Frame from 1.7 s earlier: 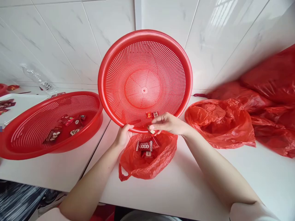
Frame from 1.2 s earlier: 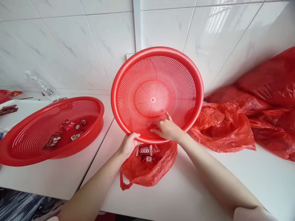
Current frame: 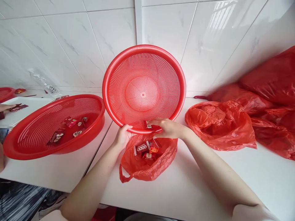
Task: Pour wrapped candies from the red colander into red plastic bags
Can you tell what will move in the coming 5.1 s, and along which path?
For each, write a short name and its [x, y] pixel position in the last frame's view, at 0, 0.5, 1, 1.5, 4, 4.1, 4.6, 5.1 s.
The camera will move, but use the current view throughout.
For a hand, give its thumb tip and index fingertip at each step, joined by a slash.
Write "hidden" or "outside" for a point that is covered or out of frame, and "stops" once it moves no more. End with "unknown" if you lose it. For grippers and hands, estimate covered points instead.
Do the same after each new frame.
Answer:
red plastic colander: [144, 89] [150, 92] [140, 99] [144, 90] [34, 136] stops
red plastic bag: [148, 158] [148, 158] [148, 158] [148, 158] [148, 158] [148, 158] [152, 154] [185, 161]
dark red candy with white label: [149, 124] [149, 127] [150, 130] [142, 147] [142, 147] [142, 147] [142, 147] hidden
left hand: [133, 126]/[133, 128] [135, 128]/[141, 126] [132, 125]/[135, 123] [128, 121]/[135, 119] [117, 121]/[119, 125] [115, 127]/[116, 132] [111, 156]/[114, 164] [184, 120]/[177, 104]
right hand: [153, 136]/[147, 125] [148, 136]/[146, 122] [154, 129]/[149, 126] [165, 115]/[169, 106] [132, 127]/[131, 127] [153, 122]/[153, 121] [177, 110]/[174, 101] [207, 93]/[199, 86]

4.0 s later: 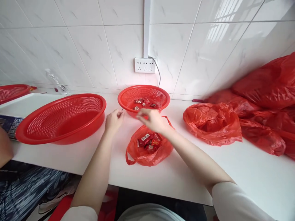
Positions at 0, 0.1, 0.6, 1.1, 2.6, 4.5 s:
red plastic bag: [150, 145] [150, 145] [155, 138] [181, 121] [167, 126] hidden
left hand: [126, 113]/[127, 117] [125, 118]/[125, 123] [122, 138]/[123, 145] [179, 104]/[175, 96] [167, 100]/[177, 99] [147, 104]/[146, 101]
right hand: [139, 118]/[137, 119] [155, 116]/[155, 116] [176, 106]/[173, 99] [192, 85]/[188, 81] [177, 100]/[173, 97] unknown

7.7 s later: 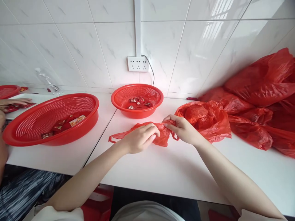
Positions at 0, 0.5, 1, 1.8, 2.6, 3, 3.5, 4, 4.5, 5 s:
red plastic colander: [137, 101] [137, 101] [137, 101] [137, 101] [145, 89] [145, 87] [144, 89] [151, 91] [140, 90] [147, 91]
red plastic bag: [154, 134] [152, 139] [152, 142] [150, 137] [155, 147] stops
dark brown wrapped candy: hidden hidden hidden hidden hidden hidden [154, 118] [156, 137] stops
brown and white wrapped candy: hidden hidden hidden hidden hidden hidden hidden hidden [153, 125] [166, 145]
left hand: [154, 136]/[161, 137] [148, 143]/[145, 136] [133, 148]/[143, 139] [137, 125]/[139, 121] [136, 122]/[140, 122] [137, 122]/[139, 120] [137, 121]/[140, 119] [140, 124]/[144, 123] [135, 120]/[141, 118] [139, 123]/[143, 122]
right hand: [165, 123]/[163, 125] [175, 132]/[167, 128] [167, 139]/[170, 141] [166, 141]/[160, 128] [159, 114]/[156, 111] [153, 128]/[151, 118] [156, 125]/[151, 121] [149, 133]/[144, 120] [156, 114]/[153, 120] [151, 130]/[146, 122]

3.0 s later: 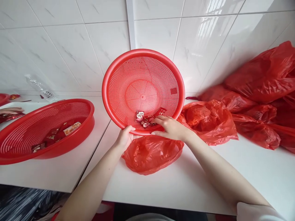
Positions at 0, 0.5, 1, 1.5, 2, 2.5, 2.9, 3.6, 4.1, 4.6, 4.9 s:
red plastic colander: [143, 92] [142, 93] [150, 96] [137, 95] [145, 96] [144, 96] [152, 95] [156, 90] [140, 89] [152, 90] [137, 92]
dark brown wrapped candy: hidden [155, 126] [158, 150] [158, 150] [158, 150] [158, 150] [158, 150] hidden hidden hidden hidden
brown and white wrapped candy: hidden hidden hidden [154, 131] [169, 152] stops
maroon and white wrapped candy: [140, 115] [140, 115] [140, 115] [140, 115] [140, 115] [140, 115] [140, 115] [150, 122] [156, 129] [153, 159] [153, 159]
red patterned candy packet: hidden [163, 115] [163, 115] [163, 115] [163, 115] [163, 115] [163, 115] [163, 115] [163, 115] [159, 118] [158, 119]
left hand: [136, 129]/[139, 127] [136, 128]/[139, 126] [140, 131]/[144, 129] [134, 127]/[141, 124] [138, 130]/[143, 128] [138, 130]/[142, 128] [141, 132]/[141, 133] [141, 133]/[144, 133] [134, 126]/[135, 127] [136, 129]/[134, 131] [131, 125]/[130, 126]
right hand: [154, 134]/[151, 124] [157, 131]/[152, 128] [151, 141]/[144, 126] [157, 120]/[154, 126] [152, 137]/[146, 128] [156, 121]/[152, 124] [152, 135]/[148, 128] [152, 131]/[147, 120] [155, 130]/[152, 130] [158, 134]/[154, 123] [159, 124]/[156, 125]

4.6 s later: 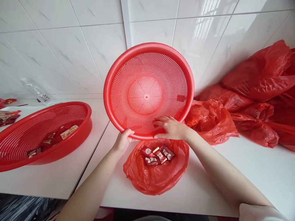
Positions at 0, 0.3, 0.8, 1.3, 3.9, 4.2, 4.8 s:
red plastic colander: [42, 135] [42, 135] [42, 135] [32, 138] hidden [127, 96] [127, 96]
red plastic colander: [149, 91] [133, 93] [131, 92] [161, 71] [50, 131] [45, 129] [45, 129]
red plastic bag: [156, 167] [156, 167] [156, 167] [156, 167] [156, 167] [156, 167] [158, 132]
red patterned candy packet: [157, 119] [156, 120] [158, 165] [158, 165] [158, 165] [158, 165] hidden
left hand: [134, 131]/[132, 133] [128, 126]/[127, 128] [126, 125]/[127, 125] [92, 128]/[82, 125] unknown
right hand: [156, 136]/[152, 124] [157, 125]/[154, 126] [164, 127]/[158, 112] [186, 105]/[193, 96] [92, 137]/[91, 117] [152, 129]/[145, 122] [216, 72]/[218, 69]

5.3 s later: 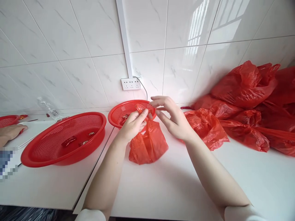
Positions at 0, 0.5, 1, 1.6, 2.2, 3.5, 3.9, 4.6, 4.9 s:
red plastic bag: [147, 141] [145, 137] [151, 141] [149, 141] [154, 137] [198, 130] [256, 118] stops
red bag of spare plastic bags: [206, 128] [206, 128] [206, 128] [206, 128] [206, 128] [206, 128] [206, 128] [196, 123] [188, 120]
left hand: [151, 111]/[151, 121] [145, 112]/[149, 115] [141, 125]/[147, 128] [141, 114]/[149, 111] [125, 118]/[133, 106] [140, 125]/[141, 118] [145, 126]/[147, 120] [145, 127]/[148, 122] [150, 129]/[153, 124]
right hand: [156, 114]/[149, 109] [161, 128]/[156, 126] [152, 119]/[145, 114] [153, 124]/[151, 119] [185, 96]/[171, 101] [198, 120]/[194, 117] [264, 114]/[276, 109] [202, 110]/[203, 110] [200, 102]/[202, 105]

